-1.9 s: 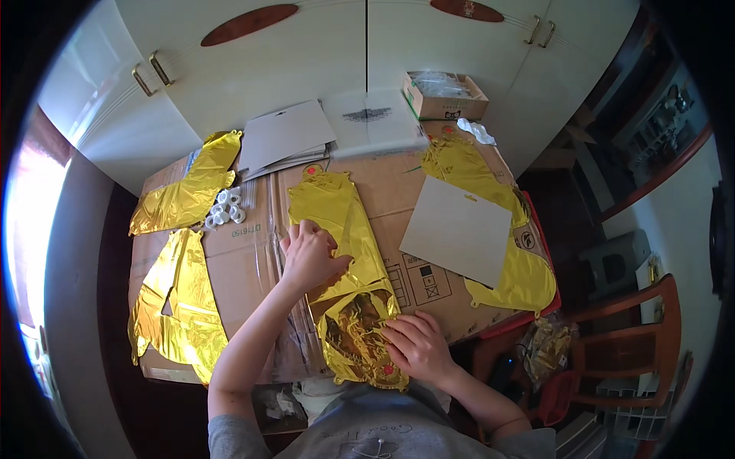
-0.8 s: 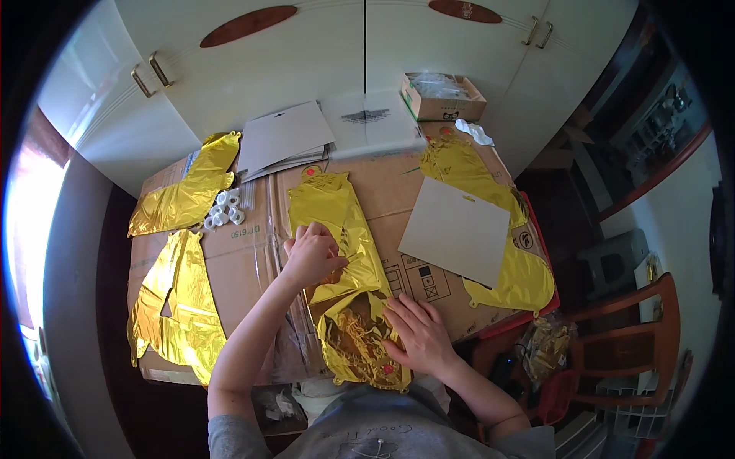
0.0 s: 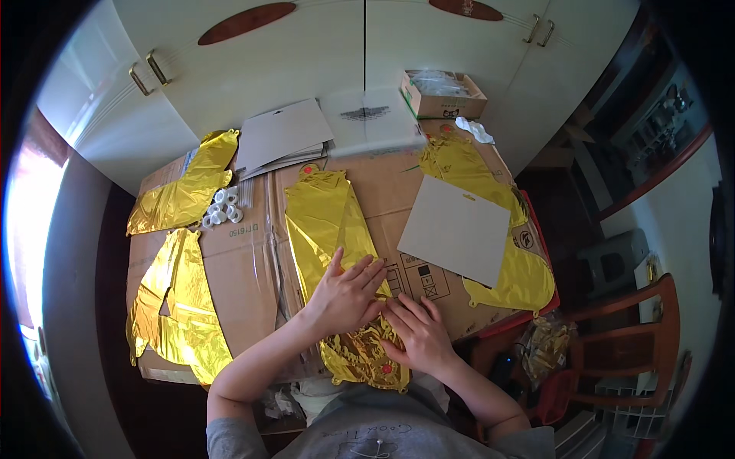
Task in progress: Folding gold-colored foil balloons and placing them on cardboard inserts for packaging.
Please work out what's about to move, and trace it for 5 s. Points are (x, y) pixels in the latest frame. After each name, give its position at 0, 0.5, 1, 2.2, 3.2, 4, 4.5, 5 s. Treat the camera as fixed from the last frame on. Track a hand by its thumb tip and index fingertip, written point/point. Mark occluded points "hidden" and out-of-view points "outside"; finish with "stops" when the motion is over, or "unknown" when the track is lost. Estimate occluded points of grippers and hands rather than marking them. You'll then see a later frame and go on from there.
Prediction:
left hand: (383, 303)/(383, 269) (373, 279)/(376, 242) (366, 273)/(364, 234) (367, 256)/(351, 191) unknown
right hand: (384, 341)/(387, 312) (384, 341)/(386, 311) (383, 341)/(386, 312) (386, 344)/(386, 314) (412, 297)/(390, 300) (424, 309)/(399, 313) (424, 302)/(399, 302) (368, 327)/(353, 297)

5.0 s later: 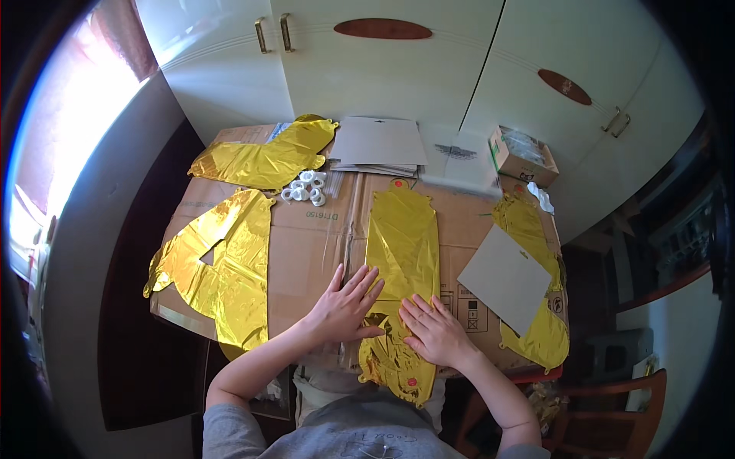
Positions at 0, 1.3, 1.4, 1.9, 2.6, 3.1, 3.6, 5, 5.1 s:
gold foil balloon folded lengthwise: (402, 290) (406, 307) (406, 307) (406, 307) (406, 307) (406, 307) (406, 307) (399, 257) (398, 257)
cardboard insert printed FALL with gray back: (505, 279) (427, 235) (421, 232) (402, 254) (400, 261) stops
left hand: (383, 332)/(379, 279) (397, 258)/(401, 242) (382, 248)/(386, 238) (375, 260)/(353, 215) (373, 274)/(371, 239) (382, 285)/(398, 254) (393, 297)/(412, 278) (352, 268)/(361, 248) (375, 310)/(389, 288)
right hand: (405, 340)/(402, 309) (491, 242)/(497, 216) (484, 239)/(515, 199) (441, 263)/(448, 236) (412, 285)/(421, 254) (410, 287)/(415, 260) (432, 379)/(422, 337) (420, 242)/(424, 229) (418, 242)/(422, 229)

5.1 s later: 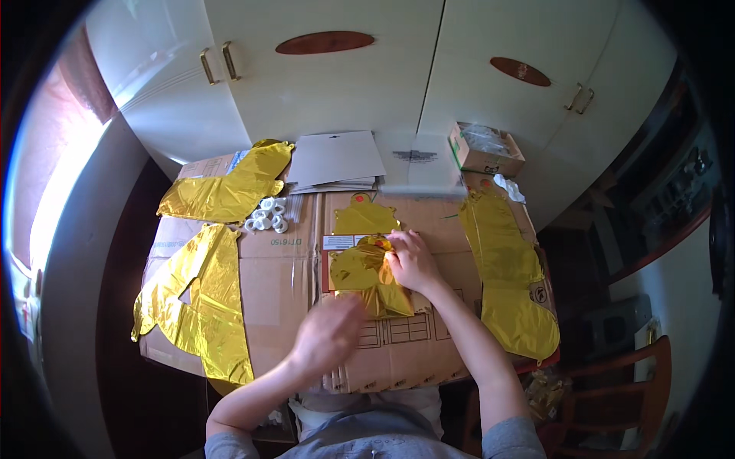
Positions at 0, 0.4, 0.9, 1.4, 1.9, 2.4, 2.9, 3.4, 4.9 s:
gold foil balloon folded lengthwise: (367, 273) (369, 272) (369, 271) (369, 297) (367, 299) (368, 299) (367, 296) stops
cardboard insert printed FALL with gray back: (372, 275) (372, 275) (374, 273) (374, 303) (374, 305) (375, 304) (417, 236) (469, 256) (459, 261)
left hand: (352, 329)/(361, 306) (396, 363)/(396, 317) (408, 354)/(406, 306) (415, 372)/(410, 327) (418, 371)/(411, 327) (417, 372)/(412, 328) (416, 371)/(411, 327) (417, 372)/(412, 327) (410, 375)/(396, 332)
right hand: (388, 254)/(389, 240) (391, 249)/(391, 235) (377, 244)/(388, 220) (378, 272)/(383, 250) (391, 297)/(366, 250) (396, 257)/(397, 235) (466, 208)/(463, 205) (507, 240)/(510, 232) (382, 320)/(372, 291)

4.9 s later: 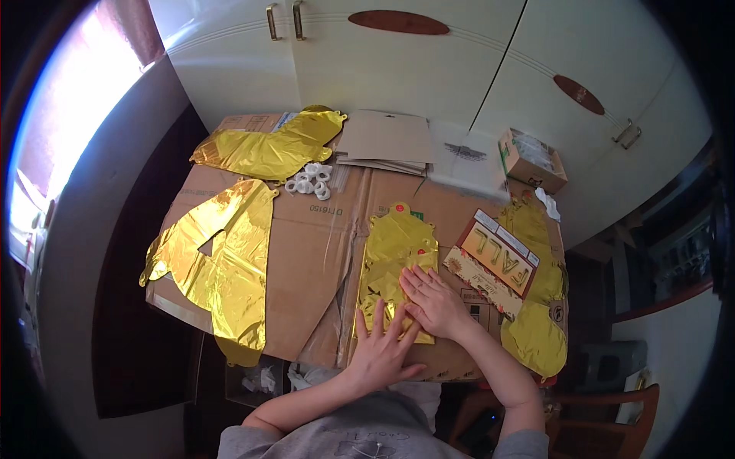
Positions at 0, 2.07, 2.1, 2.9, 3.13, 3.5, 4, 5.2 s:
gold foil balloon folded lengthwise: (397, 275) (399, 278) (399, 278) (398, 279) (398, 279) (396, 280) (404, 258) (404, 258)
cardboard insert printed FALL with gray back: (491, 263) (491, 263) (491, 263) (489, 259) (497, 259) (472, 262) (392, 335) (395, 315)
left hand: (422, 367)/(418, 322) (408, 368)/(399, 313) stops
right hand: (406, 307)/(402, 276) (404, 305)/(401, 274) (404, 304)/(402, 273) (498, 259)/(511, 215) (508, 247)/(513, 224) (509, 311)/(511, 296) (380, 385)/(374, 365) (393, 338)/(398, 304)

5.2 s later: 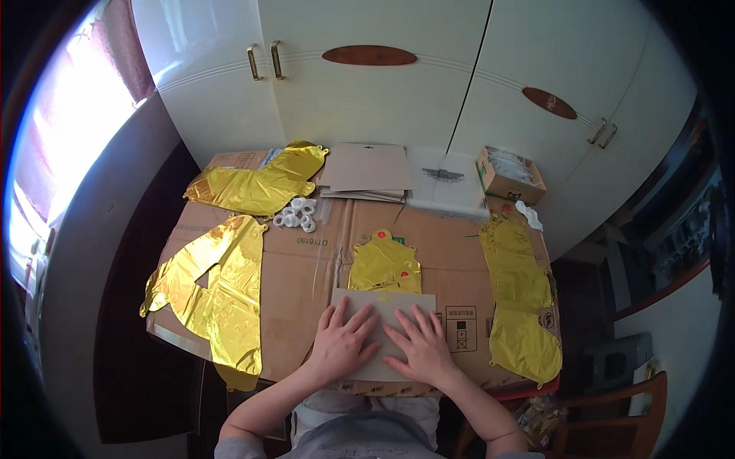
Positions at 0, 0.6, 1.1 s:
right hand: (384, 358)/(387, 326) (403, 301)/(409, 277) (399, 270)/(406, 249)

